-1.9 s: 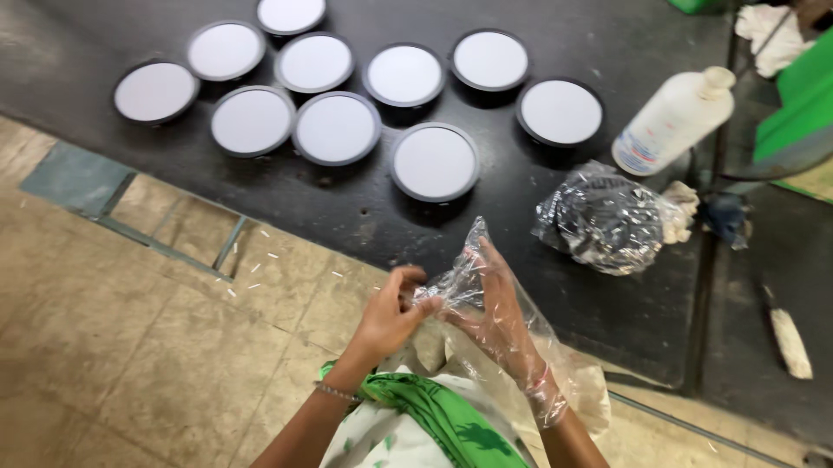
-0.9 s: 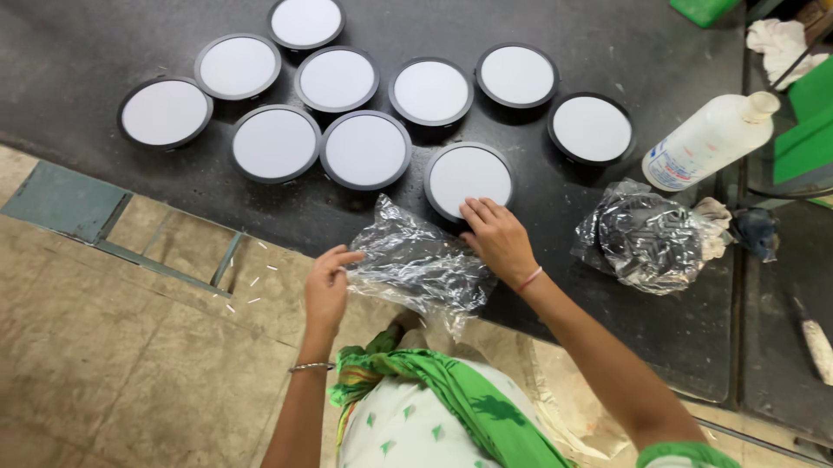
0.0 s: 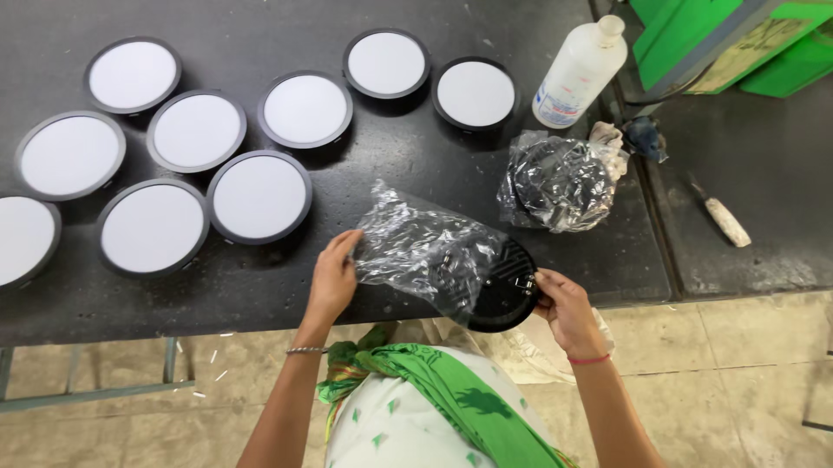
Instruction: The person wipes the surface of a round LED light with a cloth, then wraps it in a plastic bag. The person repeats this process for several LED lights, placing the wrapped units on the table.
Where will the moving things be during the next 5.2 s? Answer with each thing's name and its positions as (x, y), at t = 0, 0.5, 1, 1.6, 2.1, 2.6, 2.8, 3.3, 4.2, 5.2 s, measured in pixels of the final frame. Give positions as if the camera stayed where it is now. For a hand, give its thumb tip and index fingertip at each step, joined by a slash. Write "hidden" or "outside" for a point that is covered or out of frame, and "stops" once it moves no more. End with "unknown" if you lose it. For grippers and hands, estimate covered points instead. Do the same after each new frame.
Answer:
round LED light with black rim: (487, 282) (421, 235) (396, 231) (406, 275) (402, 269) (425, 272) (431, 277) (408, 273) (432, 218) (486, 109)
round LED light with black rim: (475, 94) (475, 94) (475, 94) (475, 94) (475, 94) (475, 94) (475, 94) (475, 94) (475, 94) (436, 154)
clear plastic bag: (427, 251) (431, 242) (399, 237) (406, 251) (399, 252) (422, 254) (428, 259) (410, 264) (431, 220) (482, 111)
left hand: (348, 260)/(359, 231) (368, 252)/(370, 218) (422, 266)/(437, 235) (390, 237)/(393, 220) (401, 231)/(403, 212) (427, 237)/(414, 224) (452, 251)/(428, 225) (411, 237)/(421, 230) (397, 225)/(379, 193) (427, 211)/(431, 209)
right hand: (544, 276)/(532, 273) (479, 235)/(474, 231) (450, 231)/(451, 230) (448, 237)/(429, 235) (434, 251)/(418, 239) (433, 239)/(424, 234) (436, 251)/(427, 240) (427, 238)/(427, 242) (464, 174)/(468, 167) (481, 190)/(478, 192)

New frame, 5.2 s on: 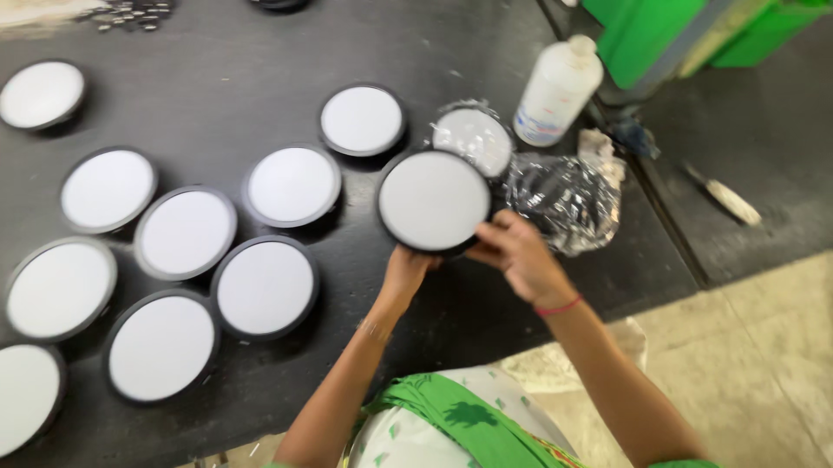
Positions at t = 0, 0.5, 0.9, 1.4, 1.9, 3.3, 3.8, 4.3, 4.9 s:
round LED light with black rim: (433, 202) (398, 258) stops
clear plastic bag: hidden hidden hidden hidden (642, 385) (327, 465) outside outside (360, 448)
left hand: (433, 252)/(436, 249) (455, 393)/(461, 386) (515, 418)/(513, 408) (477, 450)/(469, 435) (544, 411)/(528, 386) outside outside outside outside/(361, 458)
right hand: (485, 226)/(483, 228) (499, 362)/(490, 373) (571, 381)/(572, 389) (526, 362)/(526, 366) (620, 350)/(623, 345) (394, 440)/(399, 418) outside outside (405, 429)/(390, 424)

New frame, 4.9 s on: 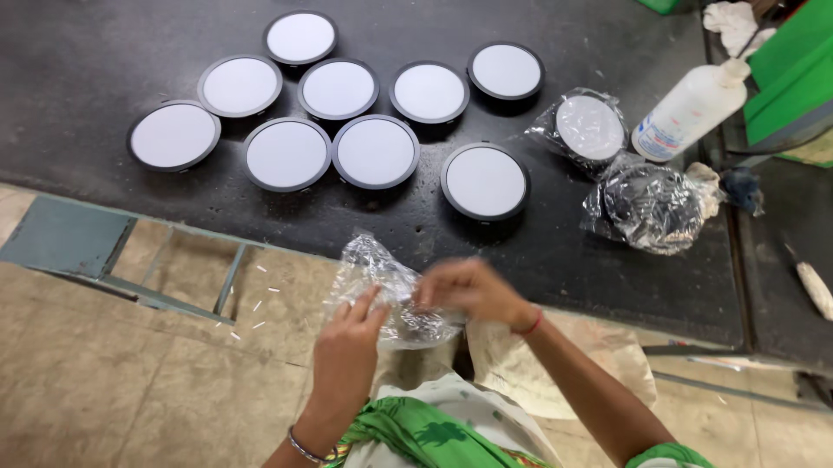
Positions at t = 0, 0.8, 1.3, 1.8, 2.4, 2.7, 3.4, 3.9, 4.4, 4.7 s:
round LED light with black rim: (484, 181) (555, 248) (528, 287) (500, 242) (480, 216) (474, 244) (482, 248) (492, 251) (478, 248) (484, 249)
clear plastic bag: (388, 294) (413, 261) (460, 254) (510, 234) (495, 204) (485, 228) (486, 240) (494, 241) (483, 247) (487, 248)
left hand: (367, 330)/(384, 303) (470, 247)/(479, 205) (548, 271)/(557, 225) (555, 324)/(582, 255) (467, 205)/(476, 187) (469, 217)/(477, 211) (485, 196)/(487, 185) (508, 238)/(501, 209) (478, 216)/(490, 210) (470, 224)/(484, 219)
right hand: (429, 299)/(418, 291) (619, 241)/(608, 233) (583, 278)/(570, 269) (561, 264)/(554, 250) (629, 196)/(606, 203) (514, 221)/(501, 214) (495, 229)/(488, 223) (495, 225)/(493, 226) (497, 220)/(492, 228) (496, 228)/(486, 224)

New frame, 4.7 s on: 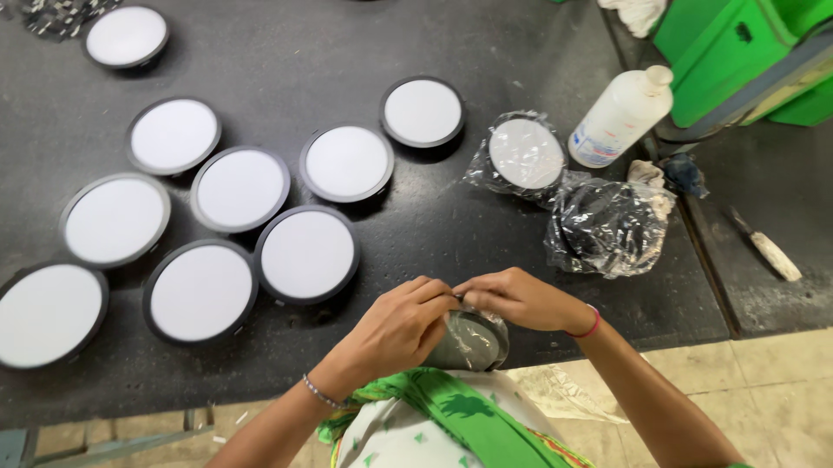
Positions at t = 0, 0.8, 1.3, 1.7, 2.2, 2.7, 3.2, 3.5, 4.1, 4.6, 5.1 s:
round LED light with black rim: (463, 339) (526, 150) stops
clear plastic bag: (466, 335) (521, 149) stops
clear plastic bag: hidden hidden hidden hidden hidden hidden hidden hidden (616, 396) (523, 425) (414, 427)
left hand: (441, 321)/(454, 308) (403, 303)/(398, 264) (472, 315)/(475, 292) (464, 367)/(470, 350) (456, 396)/(460, 384) (557, 428)/(567, 412) (360, 459)/(359, 441) outside/(375, 466) (479, 446)/(482, 430) (465, 407)/(469, 398) (356, 426)/(362, 417)
right hand: (468, 306)/(455, 297) (521, 195)/(521, 163) (646, 395)/(624, 395) (529, 352)/(531, 343) (553, 349)/(560, 341) (652, 438)/(658, 435) (550, 370)/(549, 362) (556, 375)/(557, 369) (649, 409)/(644, 401) (584, 466)/(576, 464) (494, 432)/(491, 406)

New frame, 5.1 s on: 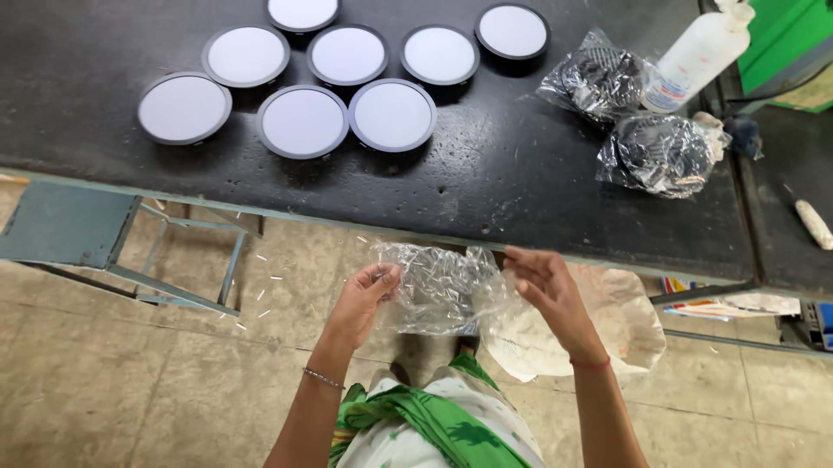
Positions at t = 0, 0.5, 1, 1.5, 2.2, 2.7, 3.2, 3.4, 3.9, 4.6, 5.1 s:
round LED light with black rim: (392, 114) (392, 114) (392, 114) (403, 128) (582, 181) (520, 219) (508, 193) (498, 182) (473, 183) (468, 137) (479, 192)
clear plastic bag: (442, 289) (440, 242) (319, 248) (340, 250) (421, 167) (423, 187) (466, 167) (475, 160) (474, 165) (484, 151) (487, 175)
left hand: (394, 272)/(400, 271) (344, 234)/(377, 232) (312, 248)/(308, 241) (307, 243)/(297, 241) (459, 188)/(481, 159) (490, 197)/(501, 164) (524, 208)/(535, 173) (536, 212)/(547, 179) (525, 224)/(552, 190) (458, 166)/(481, 137) (457, 184)/(461, 169)
right hand: (518, 287)/(520, 266) (514, 196)/(508, 203) (431, 161)/(430, 144) (423, 151)/(418, 142) (594, 232)/(589, 209) (545, 258)/(531, 230) (526, 236)/(518, 216) (523, 228)/(512, 213) (498, 247)/(490, 225) (515, 202)/(500, 207) (513, 174)/(496, 167)

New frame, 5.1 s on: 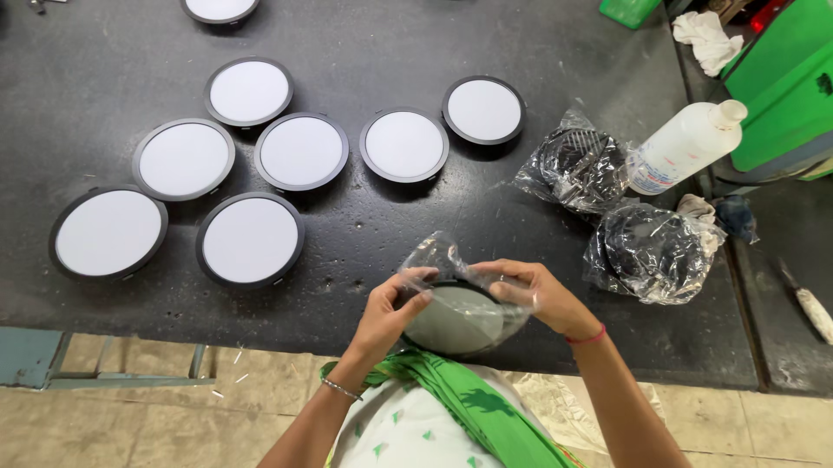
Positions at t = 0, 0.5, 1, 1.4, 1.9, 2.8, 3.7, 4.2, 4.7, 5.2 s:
round LED light with black rim: (454, 317) (459, 324) (478, 325) (469, 326) (467, 323) (534, 252) (541, 249) stops
clear plastic bag: (462, 296) (467, 313) (475, 308) (466, 313) (467, 320) (530, 248) stops
clear plastic bag: hidden hidden hidden hidden hidden hidden hidden hidden (639, 464) (483, 432)
left hand: (430, 298)/(435, 277) (439, 291)/(444, 272) (512, 337)/(484, 282) (459, 293)/(452, 268) (432, 306)/(457, 297) (414, 267)/(409, 234) (492, 391)/(499, 379) (402, 430)/(405, 421) (525, 444)/(530, 404) (456, 413)/(458, 406)
right hand: (491, 291)/(473, 275) (474, 305)/(461, 288) (479, 294)/(461, 282) (470, 290)/(462, 286) (468, 296)/(459, 289) (577, 284)/(562, 277) (581, 417)/(574, 417) (562, 401)/(564, 417) outside/(667, 462) (516, 387)/(527, 366)

